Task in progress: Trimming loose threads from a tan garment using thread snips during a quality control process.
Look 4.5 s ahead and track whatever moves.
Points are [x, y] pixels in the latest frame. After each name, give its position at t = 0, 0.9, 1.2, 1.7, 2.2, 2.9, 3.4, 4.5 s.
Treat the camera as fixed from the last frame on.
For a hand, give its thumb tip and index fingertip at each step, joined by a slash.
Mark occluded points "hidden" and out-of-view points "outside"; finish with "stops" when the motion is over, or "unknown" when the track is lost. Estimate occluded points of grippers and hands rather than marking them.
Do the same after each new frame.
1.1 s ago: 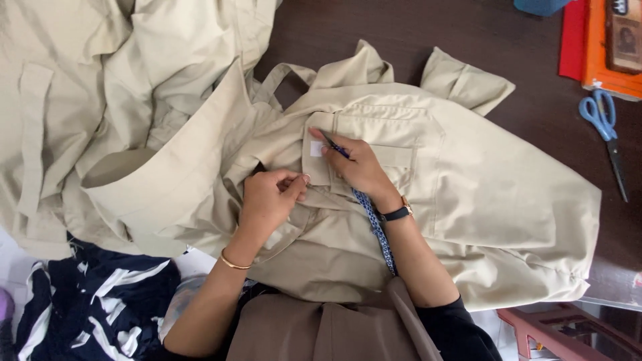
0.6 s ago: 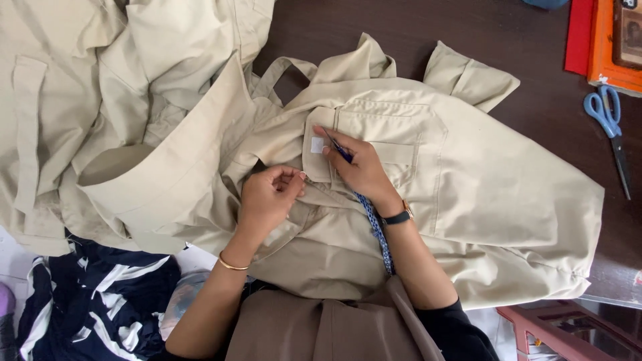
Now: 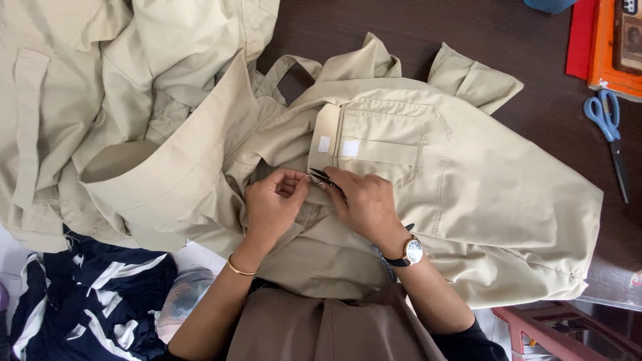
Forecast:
black thread snips: [324, 178] [319, 179] [317, 178] [328, 180] [346, 189] [345, 201] [341, 200] [389, 174]
left hand: [304, 180]/[305, 180] [304, 181]/[305, 184] [304, 182]/[305, 183] [304, 186]/[305, 186] [316, 201]/[317, 199] [313, 173]/[312, 174] [318, 178]/[320, 178] [261, 300]/[259, 282]
right hand: [330, 183]/[326, 174] [329, 185]/[326, 179] [327, 184]/[323, 178] [336, 186]/[334, 182] [350, 196]/[352, 193] [335, 206]/[349, 209] [329, 200]/[342, 208] [378, 171]/[378, 176]

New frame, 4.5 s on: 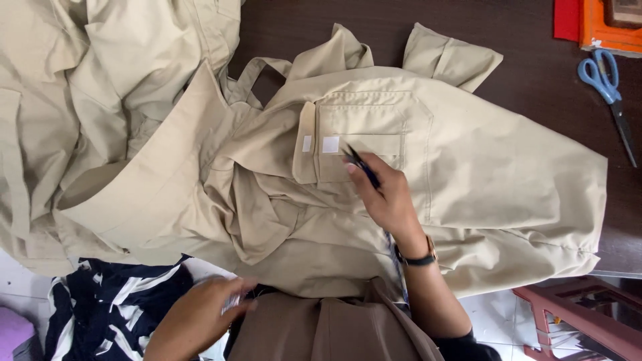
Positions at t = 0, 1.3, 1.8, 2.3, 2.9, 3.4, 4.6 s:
black thread snips: [363, 167] [313, 151] [312, 153] [311, 152] [312, 171] [310, 172] [310, 179]
left hand: [252, 306]/[250, 288] [287, 148]/[292, 138] [287, 150]/[291, 141] [286, 150]/[290, 141] [288, 155]/[287, 146] stops
right hand: [351, 166]/[353, 171] [309, 155]/[311, 143] [310, 155]/[312, 148] [312, 155]/[314, 148] [298, 173]/[315, 169] [297, 172]/[313, 171] [298, 178]/[311, 174]

